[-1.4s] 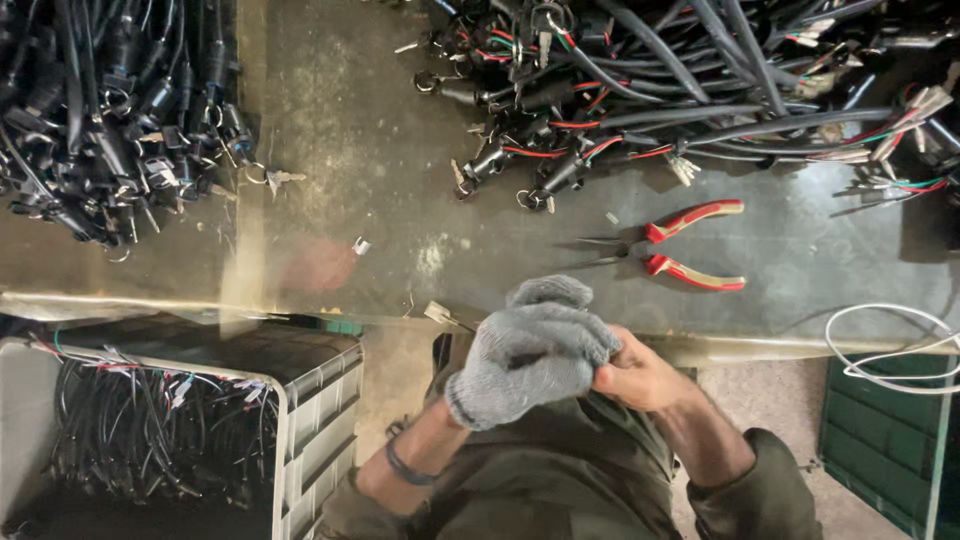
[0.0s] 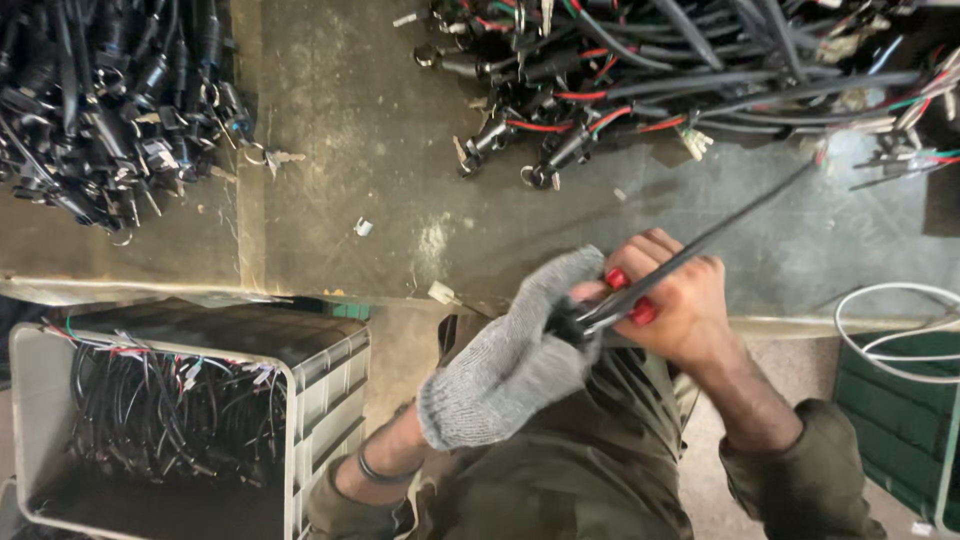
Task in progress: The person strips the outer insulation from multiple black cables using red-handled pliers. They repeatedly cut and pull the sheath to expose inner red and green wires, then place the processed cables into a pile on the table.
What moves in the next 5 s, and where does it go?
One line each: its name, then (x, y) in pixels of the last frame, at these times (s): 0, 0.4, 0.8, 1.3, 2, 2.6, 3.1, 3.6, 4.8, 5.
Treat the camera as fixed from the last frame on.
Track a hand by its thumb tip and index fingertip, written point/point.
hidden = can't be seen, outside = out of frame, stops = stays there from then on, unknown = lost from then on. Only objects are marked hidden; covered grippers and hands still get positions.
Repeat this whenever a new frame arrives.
red-handled pliers: (624, 297) (626, 308) (631, 311) (623, 324) (617, 264) (638, 233) stops
black cable with key switch: (675, 261) (646, 204) (689, 193) (707, 199) (484, 139) (272, 81) stops
black cable with key switch: hidden hidden hidden hidden hidden (672, 159) (653, 274) (651, 304) (502, 277) (501, 306)
left hand: (595, 377)/(596, 277) (598, 341)/(569, 250) (581, 315)/(584, 262) (574, 321)/(579, 254) (518, 322)/(500, 236) (604, 258)/(606, 178) (627, 302)/(641, 245) (570, 337)/(566, 324) (563, 302)/(564, 276) (585, 320)/(578, 291)
right hand: (596, 288)/(623, 277) (609, 316)/(625, 278) (624, 313)/(639, 293) (592, 332)/(611, 296) (609, 287)/(628, 244) (744, 136)/(732, 132) (678, 267)/(675, 265) (682, 311)/(724, 240) (614, 318)/(599, 286) (607, 321)/(613, 277)

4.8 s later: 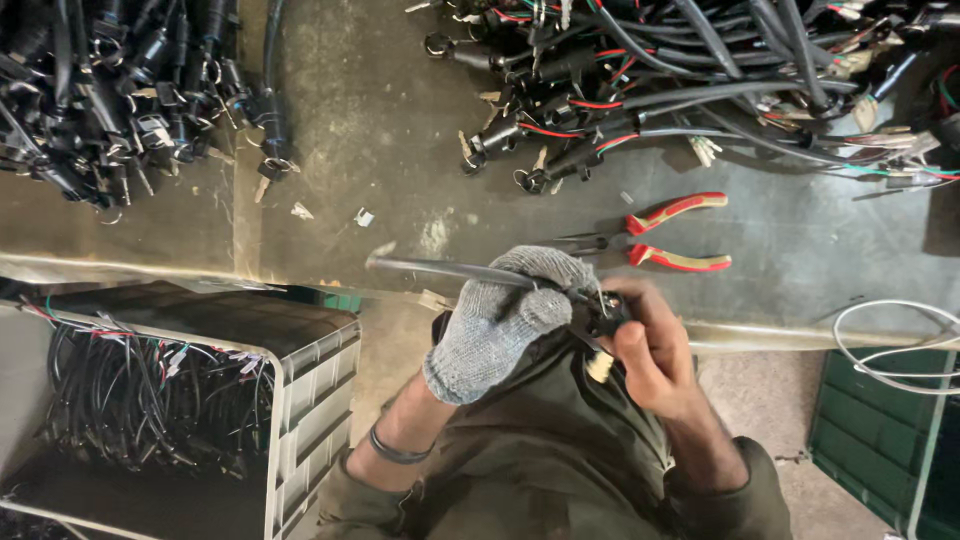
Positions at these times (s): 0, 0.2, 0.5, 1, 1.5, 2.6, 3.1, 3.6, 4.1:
black cable with key switch: (502, 276) (500, 305) (489, 311) (497, 315) (496, 308) (517, 267) (440, 385) (506, 210) (490, 159)
left hand: (564, 305)/(566, 278) (586, 324)/(580, 294) (602, 323)/(588, 288) (601, 322)/(593, 293) (605, 334)/(586, 279) (615, 342)/(612, 281) (567, 383)/(580, 352) (581, 299)/(611, 248) (529, 291)/(550, 267)
right hand: (612, 324)/(598, 291) (606, 326)/(614, 282) (593, 327)/(603, 284) (614, 315)/(612, 281) (604, 324)/(610, 286) (614, 328)/(596, 334) (583, 373)/(558, 364) (621, 290)/(635, 271) (618, 284)/(658, 218)

